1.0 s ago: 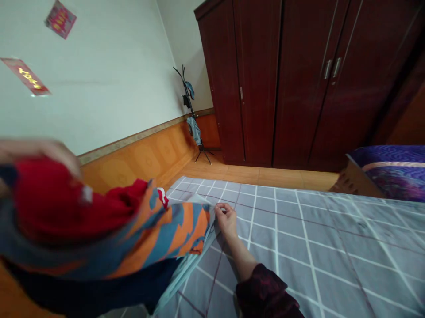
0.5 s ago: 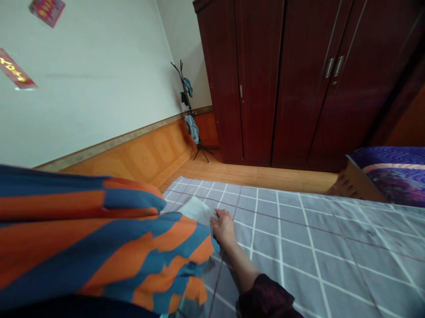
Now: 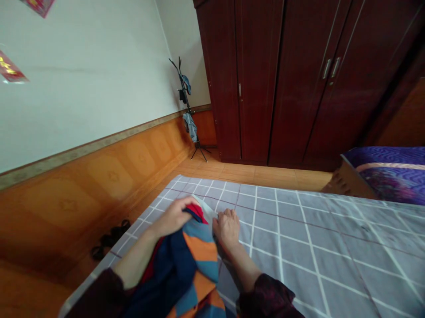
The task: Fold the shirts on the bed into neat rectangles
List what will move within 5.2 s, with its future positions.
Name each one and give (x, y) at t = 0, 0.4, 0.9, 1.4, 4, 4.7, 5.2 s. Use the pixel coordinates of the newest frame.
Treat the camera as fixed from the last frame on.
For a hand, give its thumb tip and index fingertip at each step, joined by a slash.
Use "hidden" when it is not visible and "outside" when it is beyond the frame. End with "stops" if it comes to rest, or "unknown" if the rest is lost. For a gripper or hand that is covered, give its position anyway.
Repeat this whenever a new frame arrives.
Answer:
orange and blue striped T-shirt: (201, 269) (207, 268) (203, 264) (202, 263) (155, 215) (170, 214) (158, 252)
bunch of red, navy and light grey shirts: (163, 269) (169, 255) (167, 252) (167, 251) (84, 243) (123, 235) (104, 301)
left hand: (206, 221)/(208, 222) (204, 239)/(209, 241) (196, 230)/(199, 233) (189, 235)/(195, 236) (118, 223)/(128, 216) (72, 107)/(89, 106) (47, 258)/(57, 247)
right hand: (217, 218)/(216, 221) (219, 216)/(216, 220) (208, 215)/(205, 218) (205, 223)/(202, 220) (264, 283)/(261, 270) (265, 280)/(262, 268) (266, 290)/(263, 274)

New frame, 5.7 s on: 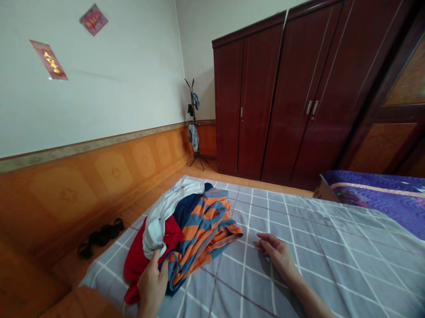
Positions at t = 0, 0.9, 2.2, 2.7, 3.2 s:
orange and blue striped T-shirt: (203, 231) (214, 225) (259, 255) (279, 270) (255, 279)
bunch of red, navy and light grey shirts: (161, 230) (193, 206) stops
left hand: (162, 257)/(161, 248) (210, 212)/(210, 212) (238, 213)/(245, 211) (232, 175)/(231, 176) (196, 226)/(196, 227)
right hand: (260, 241)/(257, 236) (257, 238)/(253, 239) outside outside (390, 314)/(388, 306)

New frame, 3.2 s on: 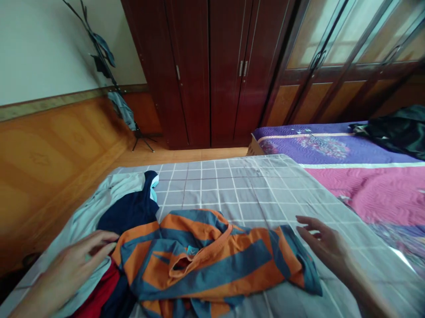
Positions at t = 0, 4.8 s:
orange and blue striped T-shirt: (209, 261) (195, 67)
left hand: (128, 246)/(130, 243) outside
right hand: (295, 229)/(293, 222) outside

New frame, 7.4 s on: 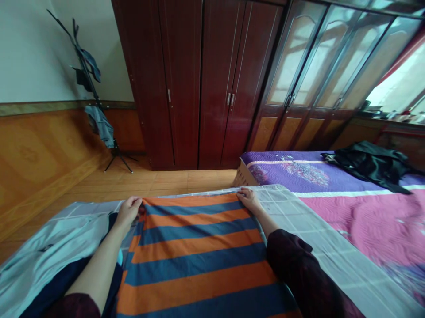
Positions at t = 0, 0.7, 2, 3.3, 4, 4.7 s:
orange and blue striped T-shirt: (199, 261) (199, 258) (206, 252) outside outside (203, 311)
left hand: (145, 200)/(145, 202) (147, 202)/(146, 204) (154, 189)/(152, 189) outside/(134, 293) outside outside

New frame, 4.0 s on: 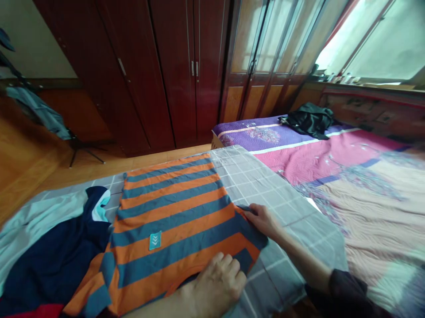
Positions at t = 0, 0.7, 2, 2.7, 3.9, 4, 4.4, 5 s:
orange and blue striped T-shirt: (179, 230) (176, 226) (173, 228) (172, 226) (184, 220) (184, 219) (185, 218) (190, 217)
left hand: (236, 284)/(237, 284) (225, 293)/(227, 289) (218, 253)/(233, 239) (221, 259)/(222, 264) (73, 308)/(92, 281) (67, 306)/(82, 296) (110, 278)/(125, 262) outside
right hand: (245, 213)/(251, 220) (258, 219)/(257, 215) (229, 209)/(225, 197) (224, 199)/(224, 202) outside/(123, 281) outside/(115, 290) (137, 246)/(130, 246) (155, 237)/(142, 227)

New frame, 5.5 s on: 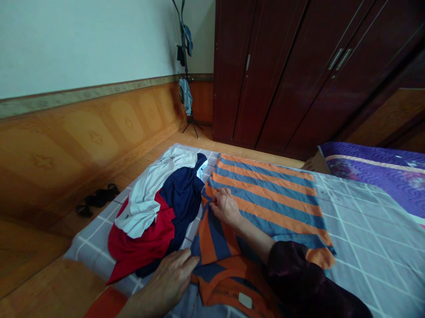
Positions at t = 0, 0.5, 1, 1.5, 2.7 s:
orange and blue striped T-shirt: (262, 228) (256, 218) stops
left hand: (184, 271)/(198, 267) (187, 276)/(202, 259) (240, 241)/(247, 228) (251, 237)/(256, 218) (241, 232)/(248, 213)
right hand: (213, 202)/(213, 203) (224, 203)/(221, 191) (265, 251)/(257, 229) (236, 187)/(235, 176) (223, 166)/(227, 158)

